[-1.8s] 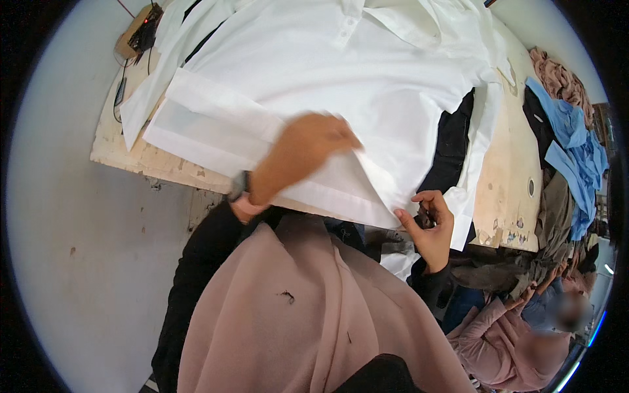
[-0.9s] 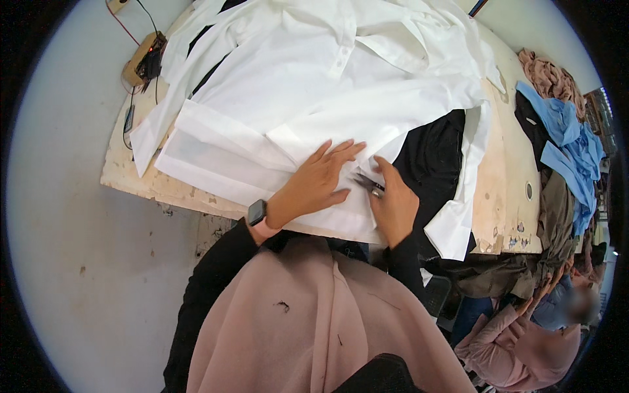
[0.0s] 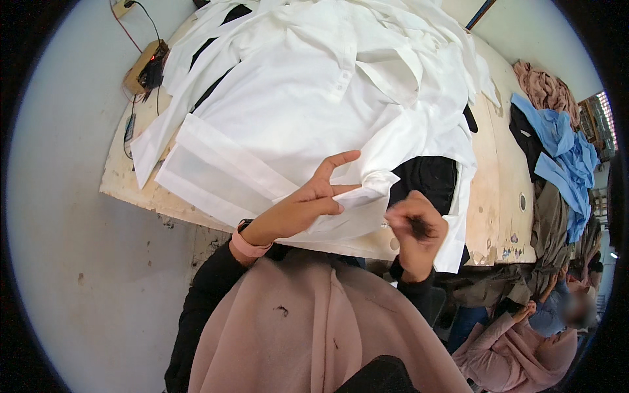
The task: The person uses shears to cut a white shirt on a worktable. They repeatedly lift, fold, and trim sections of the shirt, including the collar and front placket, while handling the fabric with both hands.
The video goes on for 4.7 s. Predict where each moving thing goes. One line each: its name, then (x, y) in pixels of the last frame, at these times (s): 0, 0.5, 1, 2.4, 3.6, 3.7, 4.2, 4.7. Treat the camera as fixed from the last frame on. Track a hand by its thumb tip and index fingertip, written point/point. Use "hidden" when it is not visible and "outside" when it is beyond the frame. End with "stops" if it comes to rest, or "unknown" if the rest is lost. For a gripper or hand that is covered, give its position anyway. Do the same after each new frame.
white long-sleeved shirt: (314, 128) (330, 159) (319, 168) (322, 168) (327, 178) (325, 177) (320, 174) (320, 166)
small black thread shears: (419, 229) (484, 259) (477, 250) (342, 206) (333, 229) (326, 230) (310, 227) (355, 195)
left hand: (342, 213)/(354, 156) (260, 175)/(251, 146) (144, 154)/(129, 150) (327, 224)/(306, 161) (275, 191)/(268, 168) (280, 195)/(269, 172) (289, 206)/(278, 188) (305, 208)/(309, 206)
right hand: (382, 219)/(387, 208) (467, 258)/(473, 242) (468, 246)/(471, 250) (312, 205)/(305, 191) (328, 230)/(316, 203) (311, 242)/(306, 212) (302, 234)/(300, 204) (328, 192)/(335, 182)

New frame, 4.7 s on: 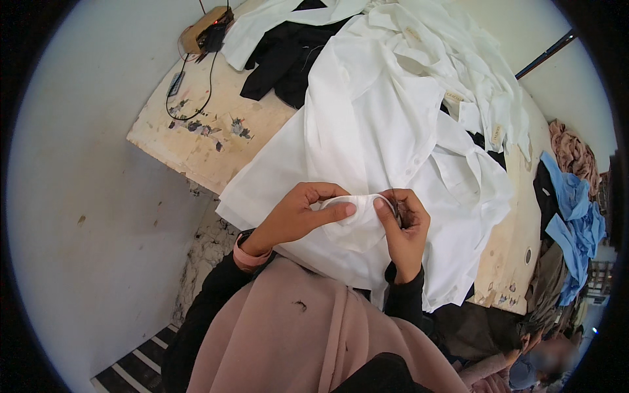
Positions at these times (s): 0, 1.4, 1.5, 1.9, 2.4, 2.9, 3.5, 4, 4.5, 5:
white long-sleeved shirt: (374, 177) (375, 179) (377, 178) (375, 178) (368, 178) (363, 185) (356, 185) (356, 183) (365, 174) (364, 179)
small black thread shears: (398, 212) (392, 225) (393, 224) (404, 207) (477, 231) (511, 267) (393, 177) (404, 200) (363, 237) (426, 194)
left hand: (351, 213)/(354, 212) (358, 221)/(358, 211) (357, 219)/(356, 211) (329, 175)/(346, 175) (167, 139)/(196, 120) (174, 146)/(189, 132) (267, 146)/(319, 148) (288, 166)/(310, 128) (343, 185)/(329, 152) (341, 210)/(359, 190)
right hand: (375, 204)/(382, 195) (374, 221)/(386, 221) (375, 219)/(385, 216) (387, 202)/(394, 194) (464, 211)/(486, 208) (515, 255)/(510, 250) (363, 177)/(370, 156) (370, 197)/(391, 204) (351, 215)/(368, 207) (403, 192)/(399, 181)

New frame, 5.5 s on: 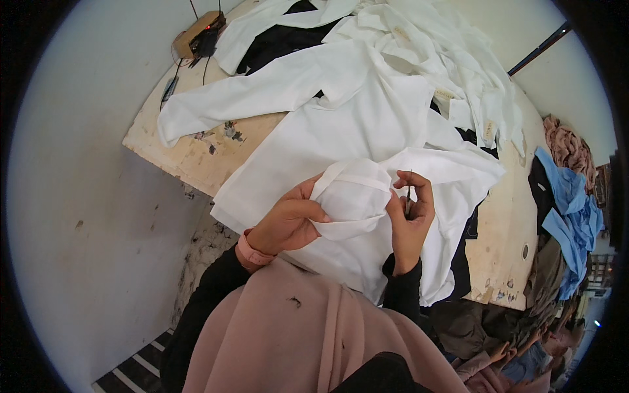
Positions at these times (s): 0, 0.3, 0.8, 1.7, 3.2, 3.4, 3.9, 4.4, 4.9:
white long-sleeved shirt: (359, 167) (363, 172) (359, 192) (341, 211) (343, 199) (345, 192) (341, 186) (338, 177) (335, 192)
small black thread shears: (408, 199) (420, 210) (458, 250) (447, 241) (430, 150) (457, 204) (432, 175) (396, 160) (397, 164)
left hand: (322, 217)/(351, 174) (324, 206)/(351, 174) (286, 140)/(276, 132) (309, 168)/(312, 145) (333, 124)/(338, 112) (340, 100)/(330, 85) (340, 77)/(343, 74) (356, 98)/(343, 94) (329, 128)/(335, 140)
right hand: (383, 192)/(399, 175) (415, 208)/(422, 196) (451, 240)/(462, 238) (433, 237)/(451, 228) (417, 155)/(416, 140) (440, 200)/(440, 190) (420, 173)/(423, 166) (372, 146)/(375, 143) (391, 160)/(403, 148)

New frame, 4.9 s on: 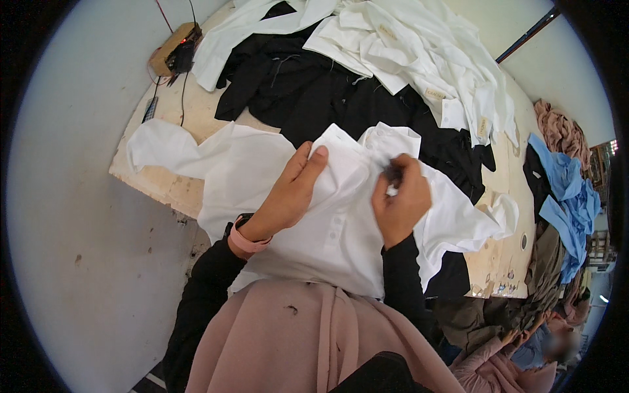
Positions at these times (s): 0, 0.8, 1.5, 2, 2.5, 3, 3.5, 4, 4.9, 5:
white long-sleeved shirt: (329, 211) (335, 217) (335, 230) (331, 217) (338, 221) (339, 234) (356, 221) (375, 233) (338, 210) (332, 204)
small black thread shears: (391, 177) (382, 197) (420, 177) (422, 193) (436, 203) (455, 224) (507, 253) (488, 241) (462, 226) (399, 196)
left hand: (318, 146)/(325, 156) (313, 166)/(329, 161) (307, 210)/(316, 209) (292, 114)/(291, 104) (341, 162)/(357, 136) (379, 201)/(380, 186) (415, 269)/(422, 251) (422, 288)/(430, 270) (347, 229)/(358, 214) (343, 236)/(361, 228)
right hand: (385, 172)/(396, 160) (373, 197)/(383, 187) (396, 171)/(434, 131) (419, 193)/(414, 180) (435, 201)/(429, 194) (430, 223)/(437, 220) (469, 264)/(468, 234) (526, 266)/(526, 221) (433, 203)/(453, 185) (401, 189)/(410, 156)

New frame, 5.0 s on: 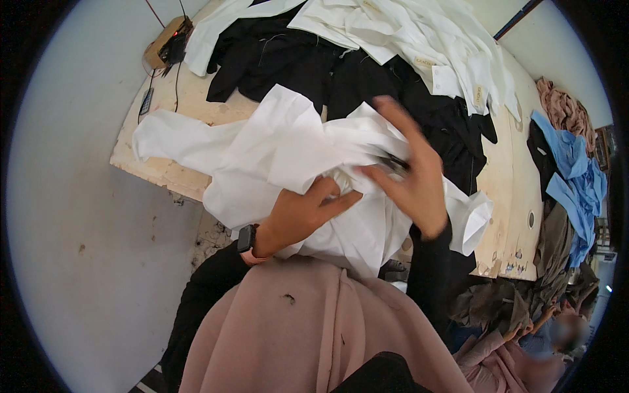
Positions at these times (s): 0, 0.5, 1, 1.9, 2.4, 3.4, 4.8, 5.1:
white long-sleeved shirt: (319, 172) (326, 178) (332, 182) (328, 178) (337, 185) (338, 175) (320, 142) (310, 162)
small black thread shears: (389, 160) hidden hidden hidden hidden (396, 155) (528, 84) (467, 106)
left hand: (335, 207)/(352, 197) (307, 208)/(299, 192) (327, 173)/(317, 168) (292, 85)/(286, 71) (380, 148)/(385, 129) (344, 112)/(348, 114) outside (227, 40)/(233, 44)
right hand: (391, 154)/(397, 118) (456, 124)/(466, 112) (468, 232)/(474, 224) (458, 229)/(461, 222) (406, 142)/(405, 141) (375, 147)/(376, 149) (508, 71)/(514, 79) (455, 96)/(473, 82)

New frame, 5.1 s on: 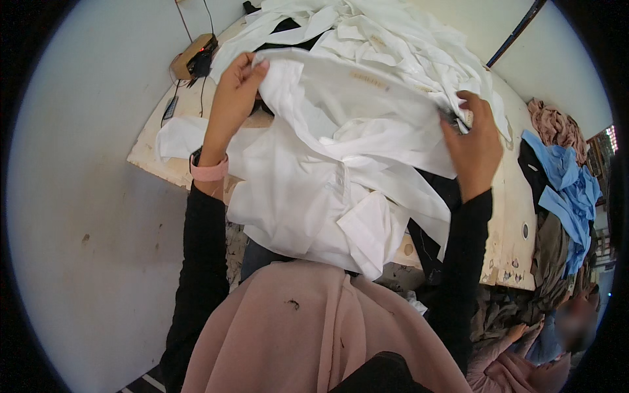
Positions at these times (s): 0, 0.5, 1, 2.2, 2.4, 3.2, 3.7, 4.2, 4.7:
white long-sleeved shirt: (329, 167) (318, 178) (320, 179) (318, 179) (324, 182) (450, 343) hidden hidden hidden
small black thread shears: (456, 121) (362, 159) (387, 164) (391, 176) hidden hidden hidden hidden (312, 237)
white long-sleeved shirt: hidden hidden hidden hidden hidden (438, 81) (438, 81) (424, 58) (376, 128)
left hand: (267, 59)/(269, 63) (258, 143)/(249, 136) (309, 196)/(328, 195) (329, 209)/(335, 198) (319, 214)/(315, 212) (417, 279)/(426, 272) (363, 132)/(361, 115) (356, 118)/(339, 96) (366, 109)/(365, 89)
right hand: (446, 114)/(460, 101) (357, 167)/(357, 152) (379, 163)/(382, 151) (372, 177)/(391, 145) (420, 177)/(419, 154) outside (472, 163)/(473, 154) (391, 78)/(397, 76) (301, 246)/(286, 219)

